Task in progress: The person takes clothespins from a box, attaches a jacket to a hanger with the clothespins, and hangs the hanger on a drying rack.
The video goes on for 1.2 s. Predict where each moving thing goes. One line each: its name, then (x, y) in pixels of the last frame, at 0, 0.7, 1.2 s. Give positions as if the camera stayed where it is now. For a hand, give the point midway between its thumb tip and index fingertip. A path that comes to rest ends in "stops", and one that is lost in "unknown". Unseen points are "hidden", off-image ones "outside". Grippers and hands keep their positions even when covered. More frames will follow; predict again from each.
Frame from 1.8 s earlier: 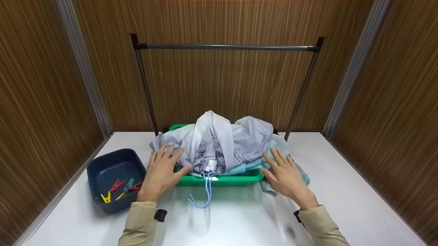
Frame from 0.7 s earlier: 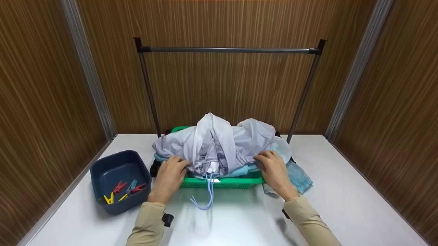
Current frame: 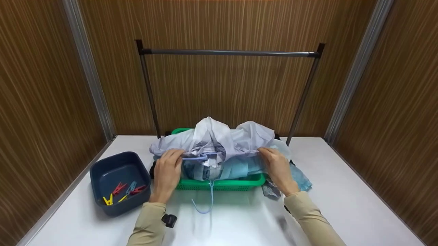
left hand: (188, 153) (191, 157) (195, 166)
right hand: (263, 150) (266, 145) (268, 138)

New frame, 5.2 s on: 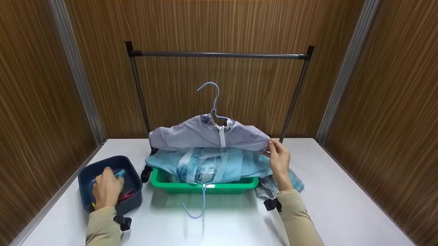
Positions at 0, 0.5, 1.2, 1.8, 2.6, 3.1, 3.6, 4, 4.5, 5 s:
light blue clothespin: (119, 174) (118, 160) (139, 141) (153, 133) (162, 128) (169, 124) (176, 122) (179, 121) (181, 121) (183, 120)
left hand: (120, 174) (120, 156) (138, 138) (152, 132) (164, 128) (170, 122) (177, 119) (179, 118) (183, 119) (185, 116)

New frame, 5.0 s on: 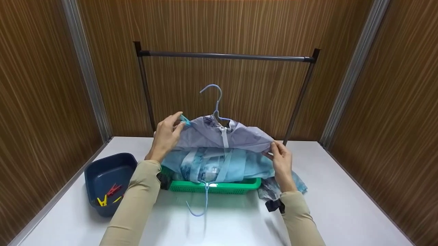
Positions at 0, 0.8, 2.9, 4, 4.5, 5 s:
red clothespin: (114, 189) hidden hidden hidden (131, 161) (130, 156)
left hand: (188, 116) (163, 124) (125, 182) (126, 177) (137, 161) (134, 153)

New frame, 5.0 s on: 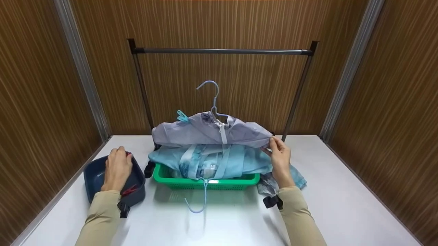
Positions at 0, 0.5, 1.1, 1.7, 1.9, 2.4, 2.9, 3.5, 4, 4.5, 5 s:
red clothespin: (128, 154) (134, 143) (150, 133) (178, 127) (186, 127) (204, 121) (222, 119) (238, 118) (241, 122) (241, 120) (242, 118)
left hand: (132, 152) (141, 139) (159, 131) (182, 126) (190, 125) (208, 119) (228, 117) (243, 118) (243, 123) (240, 121) (245, 117)

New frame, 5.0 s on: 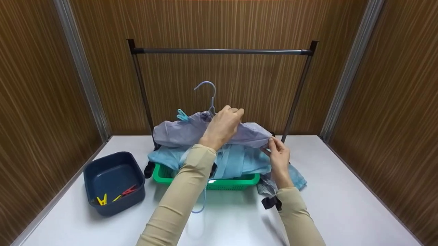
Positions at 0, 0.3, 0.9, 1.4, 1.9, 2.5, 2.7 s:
left hand: (245, 116) (242, 116) (214, 125) (181, 126) (174, 122) (170, 121) (166, 123)

